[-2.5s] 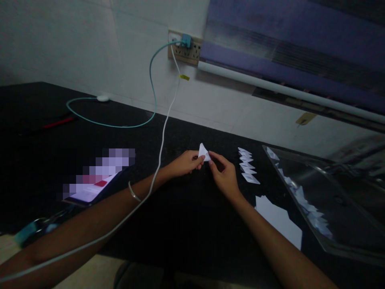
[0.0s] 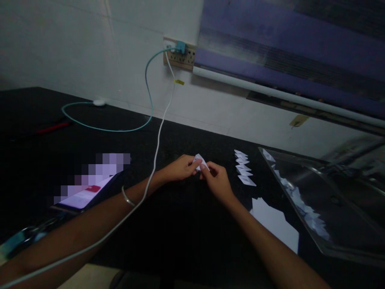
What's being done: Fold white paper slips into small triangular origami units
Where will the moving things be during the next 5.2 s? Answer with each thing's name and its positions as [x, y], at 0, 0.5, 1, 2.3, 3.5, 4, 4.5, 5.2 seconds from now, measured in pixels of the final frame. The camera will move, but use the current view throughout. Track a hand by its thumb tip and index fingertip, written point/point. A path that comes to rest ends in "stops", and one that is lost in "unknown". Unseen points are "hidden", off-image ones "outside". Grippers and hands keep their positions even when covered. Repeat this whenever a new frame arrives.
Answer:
folded white paper triangle: [200, 161] [199, 160] [202, 156] [205, 154] [205, 154] [206, 155] [206, 156] [205, 158]
left hand: [203, 161]/[198, 173] [201, 153]/[196, 165] [201, 152]/[204, 151] [201, 153]/[204, 151] [202, 154]/[202, 155] [202, 156]/[203, 156] [202, 157]/[204, 152] [206, 162]/[209, 167]
right hand: [202, 164]/[201, 176] [201, 164]/[199, 172] [206, 160]/[203, 159] [212, 158]/[209, 155] [214, 156]/[210, 156] [214, 157]/[211, 157] [213, 157]/[214, 156] [211, 159]/[212, 159]

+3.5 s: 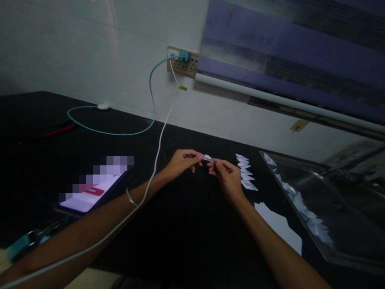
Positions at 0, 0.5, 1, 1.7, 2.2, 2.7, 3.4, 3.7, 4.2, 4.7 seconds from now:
folded white paper triangle: [207, 158] [208, 159] [208, 160] [207, 162] [208, 162] [201, 164] stops
left hand: [204, 158]/[204, 159] [204, 160]/[205, 160] [204, 161]/[205, 157] [208, 166]/[211, 171] [207, 164]/[212, 169] [205, 158]/[204, 164] [203, 156]/[201, 163] stops
right hand: [216, 161]/[212, 160] [216, 161]/[213, 162] [215, 162]/[216, 160] [213, 163]/[214, 163] [214, 162]/[215, 162] [206, 169]/[205, 166] [202, 172]/[200, 166] [208, 168]/[201, 165] [200, 175]/[198, 170] [201, 174]/[201, 170]

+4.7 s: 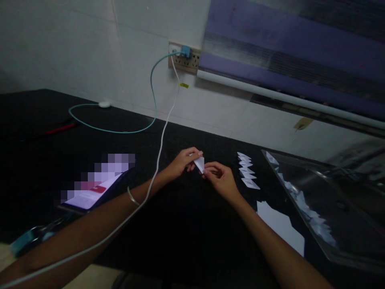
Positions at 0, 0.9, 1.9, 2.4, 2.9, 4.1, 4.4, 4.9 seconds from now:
folded white paper triangle: [200, 164] [202, 158] [204, 158] [204, 158] [204, 157] [204, 158] [205, 159] [202, 157]
left hand: [203, 153]/[201, 159] [205, 158]/[200, 164] [208, 160]/[206, 164] [207, 162]/[207, 165] [206, 162]/[205, 162] [208, 161]/[203, 168] [208, 162]/[205, 165] [205, 161]/[204, 157]
right hand: [203, 172]/[203, 169] [211, 163]/[215, 164] [211, 164]/[216, 163] [212, 163]/[212, 162] [208, 165]/[208, 165] [211, 165]/[215, 157] [209, 165]/[214, 160] [208, 167]/[207, 165]

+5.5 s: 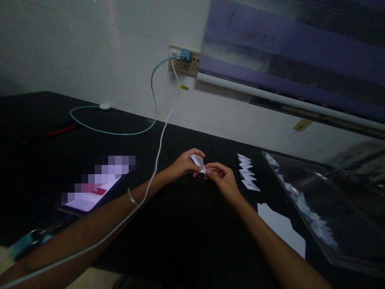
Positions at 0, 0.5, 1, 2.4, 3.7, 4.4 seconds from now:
folded white paper triangle: [199, 162] [198, 163] [201, 163] [198, 163] [204, 184] [205, 176]
left hand: [203, 171]/[203, 157] [201, 171]/[201, 161] [204, 173]/[204, 154] [207, 169]/[202, 163] [206, 175]/[202, 178] [207, 169]/[206, 169]

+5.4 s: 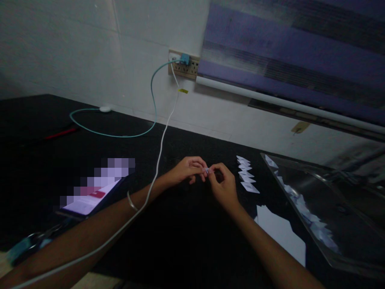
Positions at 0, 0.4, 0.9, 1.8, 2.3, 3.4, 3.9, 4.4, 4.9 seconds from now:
folded white paper triangle: [206, 172] [206, 172] [206, 174] [206, 171] [207, 171] [203, 172] [199, 175] [198, 176] [198, 171]

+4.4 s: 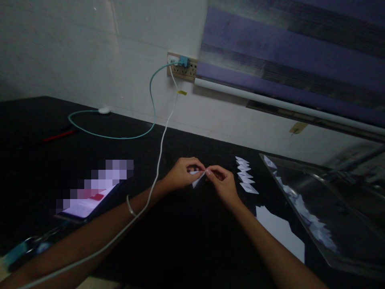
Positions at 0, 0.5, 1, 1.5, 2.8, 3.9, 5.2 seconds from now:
folded white paper triangle: [197, 177] [197, 172] [197, 175] [196, 174] [195, 170] [200, 167] [199, 164]
left hand: [205, 172]/[204, 172] [203, 172]/[205, 172] [201, 175]/[203, 172] [203, 177]/[203, 172] [199, 171]/[201, 171] [206, 172]/[203, 171] [197, 154]/[204, 166]
right hand: [206, 171]/[206, 172] [208, 171]/[207, 170] [207, 172]/[206, 174] [207, 178]/[206, 183] [205, 177]/[203, 179] [211, 170]/[209, 170] [206, 175]/[203, 175]

